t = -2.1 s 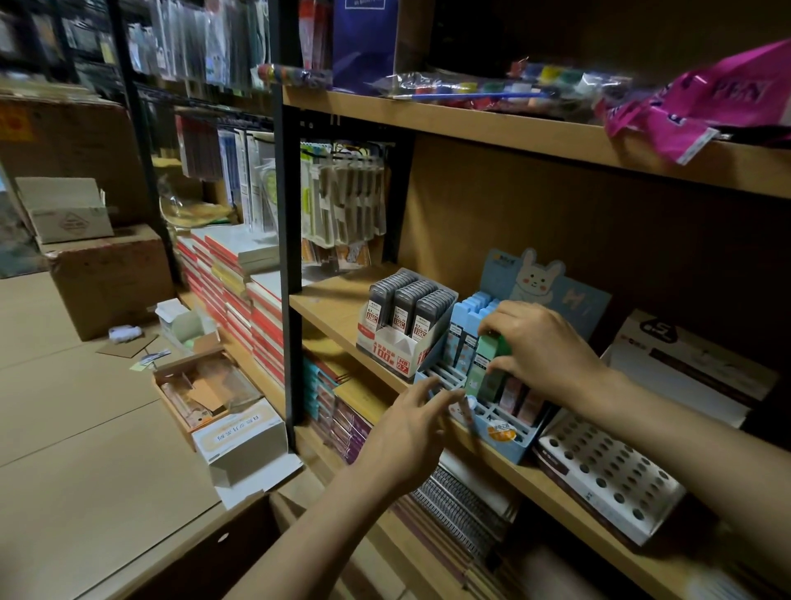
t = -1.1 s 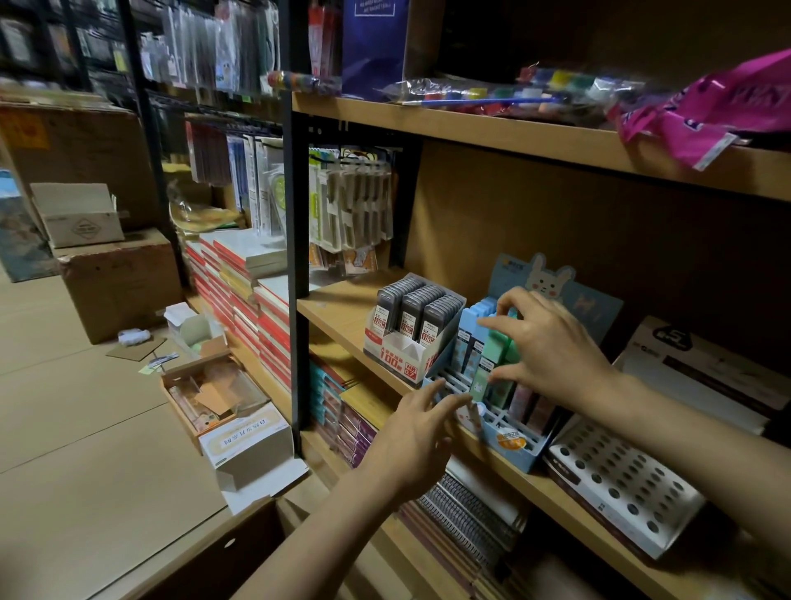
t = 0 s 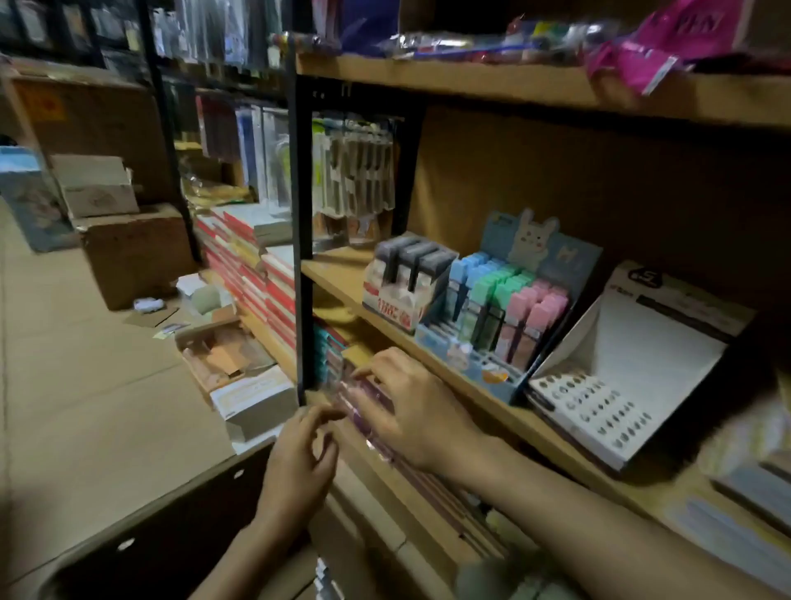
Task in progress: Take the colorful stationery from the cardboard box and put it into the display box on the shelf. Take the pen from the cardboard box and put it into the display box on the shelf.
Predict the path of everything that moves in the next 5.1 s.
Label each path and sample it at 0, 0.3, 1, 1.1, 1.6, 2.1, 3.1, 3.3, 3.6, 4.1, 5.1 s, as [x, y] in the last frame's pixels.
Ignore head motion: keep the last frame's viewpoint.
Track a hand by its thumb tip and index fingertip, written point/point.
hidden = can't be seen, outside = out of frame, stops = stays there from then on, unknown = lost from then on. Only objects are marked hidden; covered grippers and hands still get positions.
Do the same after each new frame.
green pencil lead case: hidden outside outside outside outside [296, 594] [516, 319] [499, 317] [489, 315] [487, 319] [492, 315]
white-capped pen refill tube: hidden hidden outside outside outside [257, 572] [403, 371] [401, 353] [402, 365] [411, 369] [428, 379]
white-capped pen refill tube: hidden hidden hidden hidden outside outside [383, 426] [379, 408] [383, 415] [390, 419] [394, 433]
white-capped pen refill tube: hidden hidden hidden hidden outside outside [376, 426] [373, 408] [377, 415] [385, 419] [385, 433]
left hand: [335, 440]/[348, 416] outside/[230, 591] outside outside outside [261, 597]/[270, 591] [396, 395]/[411, 395] [393, 378]/[408, 379] [395, 385]/[410, 385] [404, 389]/[418, 391] [411, 412]/[432, 410]
right hand: [352, 385]/[352, 375] [303, 564]/[305, 537] outside outside [308, 596]/[301, 599] [274, 593]/[283, 548] [514, 297]/[533, 279] [499, 299]/[515, 284] [489, 296]/[502, 284] [484, 307]/[506, 288] [419, 363]/[425, 357]

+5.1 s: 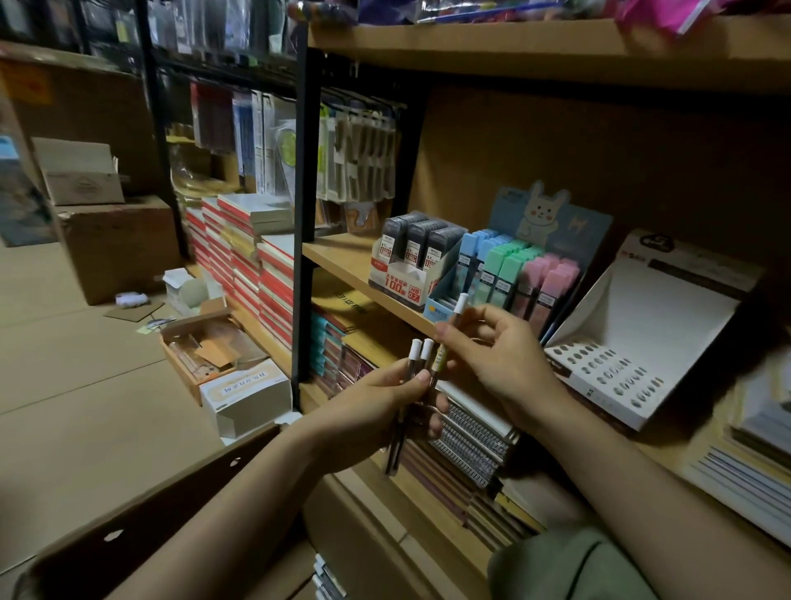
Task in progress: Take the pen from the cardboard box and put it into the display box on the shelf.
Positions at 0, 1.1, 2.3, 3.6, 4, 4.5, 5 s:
white-capped pen refill tube: [445, 345] [472, 353] [590, 292] [613, 300] [617, 299] [602, 292] [598, 301]
white-capped pen refill tube: [413, 398] [440, 406] [443, 385] [515, 358] [509, 354] stops
white-capped pen refill tube: [404, 398] [431, 405] [435, 393] [513, 370] [507, 365] stops
left hand: [431, 375]/[452, 375] [463, 380]/[477, 385] [457, 383]/[471, 371] [574, 370]/[542, 368] [569, 357]/[535, 368] [567, 359]/[535, 370] [561, 360]/[537, 363]
right hand: [438, 327]/[443, 323] [531, 336]/[533, 304] [597, 260]/[604, 239] [624, 280]/[641, 262] [629, 278]/[644, 268] [610, 267]/[617, 253] [606, 272]/[611, 254]

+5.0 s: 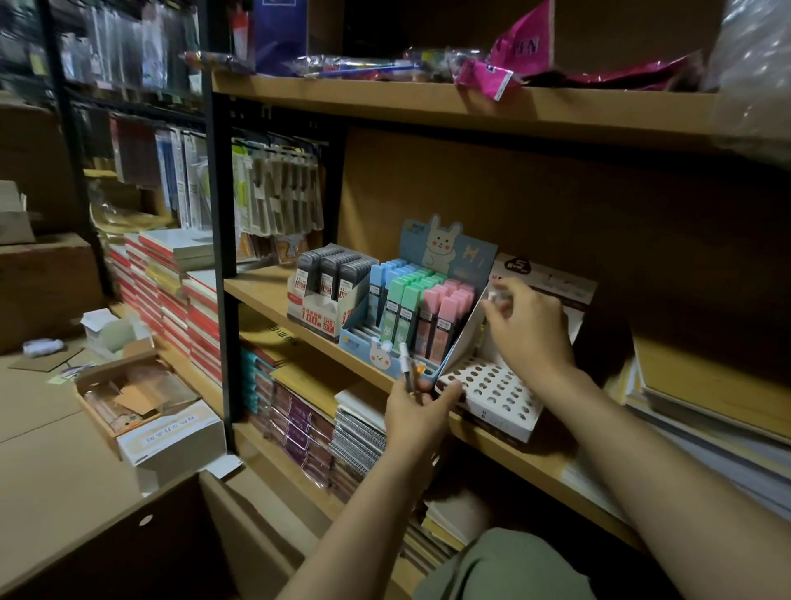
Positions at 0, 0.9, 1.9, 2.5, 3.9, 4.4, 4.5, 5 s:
white-capped pen refill tube: [409, 376] [485, 313] [478, 328] hidden hidden hidden hidden hidden
white-capped pen refill tube: [408, 387] [395, 379] [414, 376] [420, 386] [481, 326] [474, 338] [474, 338] hidden
left hand: [457, 382]/[438, 385] [413, 377]/[430, 369] [457, 377]/[432, 375] [432, 403]/[453, 374] [467, 383]/[438, 369] [466, 383]/[438, 371] [466, 382]/[439, 368] [236, 579]/[239, 568]
right hand: [489, 298]/[493, 281] [493, 283]/[501, 258] [482, 300]/[485, 282] [449, 336]/[446, 309] [488, 303]/[491, 290] [479, 314]/[480, 299] [478, 314]/[483, 288] [262, 549]/[265, 544]

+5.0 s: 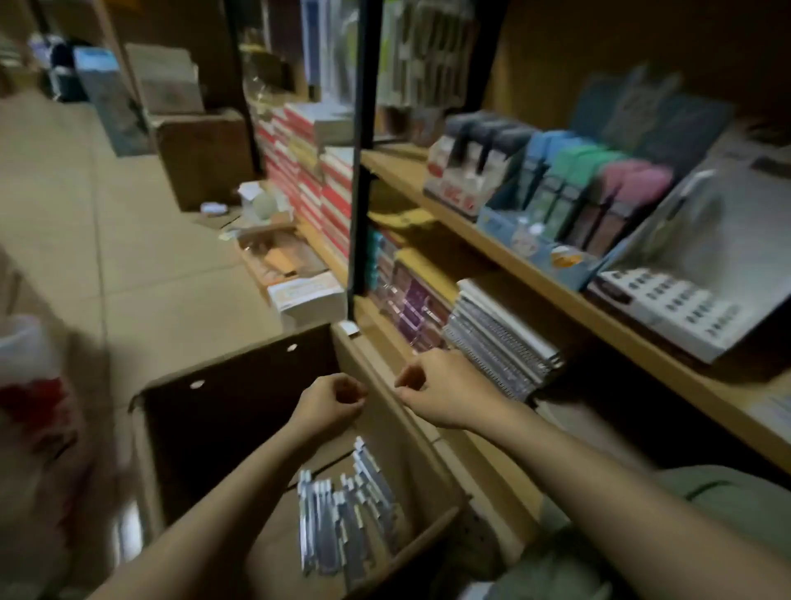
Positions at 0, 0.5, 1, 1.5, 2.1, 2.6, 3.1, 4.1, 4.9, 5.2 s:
white-capped pen refill tube: hidden hidden hidden [349, 478] [353, 452] [415, 332] [633, 264] [668, 217] [676, 201] hidden
white-capped pen refill tube: hidden hidden hidden [344, 477] [344, 449] [409, 318] [525, 258] [523, 271] [547, 267] [686, 229]
white-capped pen refill tube: hidden hidden hidden hidden [291, 491] [381, 322] [489, 278] [496, 289] [514, 286] [516, 270]
white-capped pen refill tube: hidden hidden hidden [292, 504] [294, 478] [357, 319] [473, 268] [481, 296] [498, 288] [507, 276]
white-capped pen refill tube: hidden hidden hidden [284, 507] [283, 481] [353, 321] [470, 271] [476, 282] [492, 277] [502, 272]
left hand: [365, 403]/[368, 397] [320, 510]/[307, 499] [316, 504]/[309, 500] [291, 512]/[289, 504] [300, 485]/[306, 478] [398, 313]/[401, 327] [522, 277]/[521, 285] [527, 292]/[524, 298] [543, 294]/[537, 288] [537, 287]/[539, 292]
right hand: [391, 385]/[393, 384] [342, 493]/[357, 452] [366, 477]/[363, 442] [346, 487]/[352, 467] [341, 453]/[347, 453] [408, 308]/[408, 307] [617, 232]/[667, 163] [670, 198]/[699, 154] [564, 244]/[595, 206] [702, 207]/[751, 163]

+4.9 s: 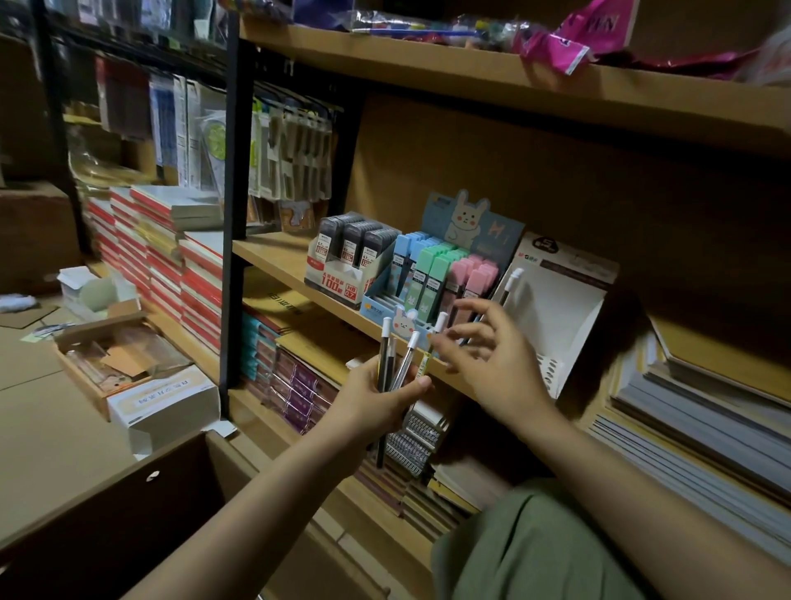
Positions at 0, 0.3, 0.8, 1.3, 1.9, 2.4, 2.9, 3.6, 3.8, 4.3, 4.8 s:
white-capped pen refill tube: [426, 359] [511, 323] [550, 293] [540, 292] [539, 303] [548, 294] hidden hidden hidden hidden hidden
white-capped pen refill tube: [402, 374] [401, 360] [439, 344] [443, 345] [443, 340] [503, 346] [554, 292] [534, 299] [526, 294] [529, 310] hidden
white-capped pen refill tube: [388, 377] [395, 366] [436, 345] [441, 347] [441, 342] [481, 358] [446, 338] [449, 343] [449, 339] [459, 339] [508, 349]
white-capped pen refill tube: [382, 369] [389, 363] [431, 346] [437, 349] [436, 342] [470, 360] [441, 344] [442, 348] [442, 344] [450, 346] [488, 359]
left hand: [426, 379]/[419, 372] [420, 372]/[422, 376] [482, 340]/[468, 362] [495, 351]/[468, 367] [486, 347]/[474, 355] [509, 366]/[527, 374] [469, 341]/[480, 347] [496, 357]/[469, 355] [492, 358]/[467, 354] [475, 350]/[485, 356] [514, 365]/[528, 366]
right hand: [435, 336]/[451, 304] [516, 303]/[535, 276] [556, 273]/[570, 254] [539, 277]/[545, 261] [541, 294]/[544, 266] [507, 325]/[504, 299] [563, 274]/[570, 238] [543, 278]/[545, 256] [530, 276]/[537, 255] [535, 293]/[539, 276] [508, 326]/[523, 299]

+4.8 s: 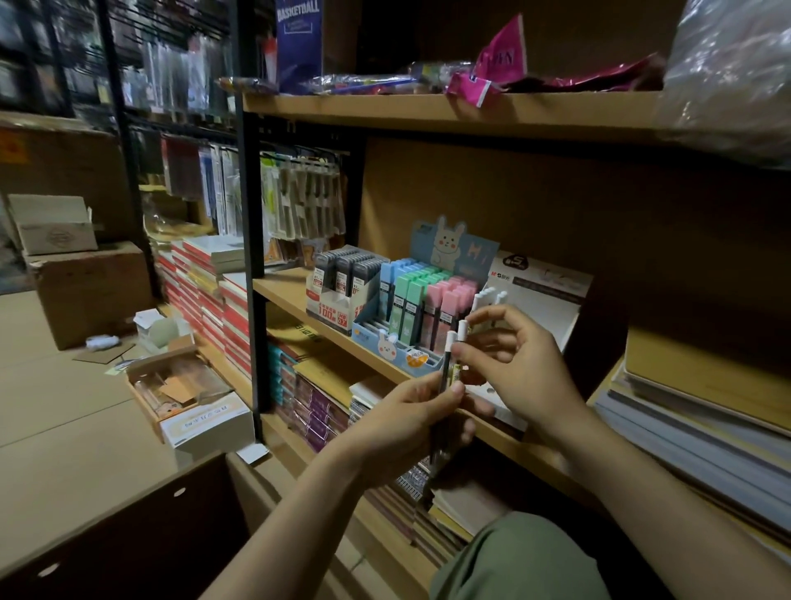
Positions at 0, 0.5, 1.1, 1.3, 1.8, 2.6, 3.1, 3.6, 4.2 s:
white-capped pen refill tube: [456, 369] [498, 320] [488, 324] [486, 328] hidden hidden hidden hidden hidden
white-capped pen refill tube: [442, 380] [439, 374] [457, 370] [456, 365] [474, 349] [492, 325] [482, 335] [472, 341] hidden
left hand: [461, 385]/[483, 386] [445, 380]/[457, 385] [454, 374]/[459, 367] [452, 373]/[460, 368] [469, 368]/[479, 362] [480, 377]/[444, 362] [481, 376]/[444, 363] [313, 460]/[319, 455] outside
right hand: [455, 346]/[467, 318] [501, 298]/[514, 280] [486, 310]/[495, 300] [488, 312]/[495, 294] [476, 338]/[490, 308] [496, 303]/[507, 284] [477, 324]/[484, 297] [319, 439]/[319, 430] outside

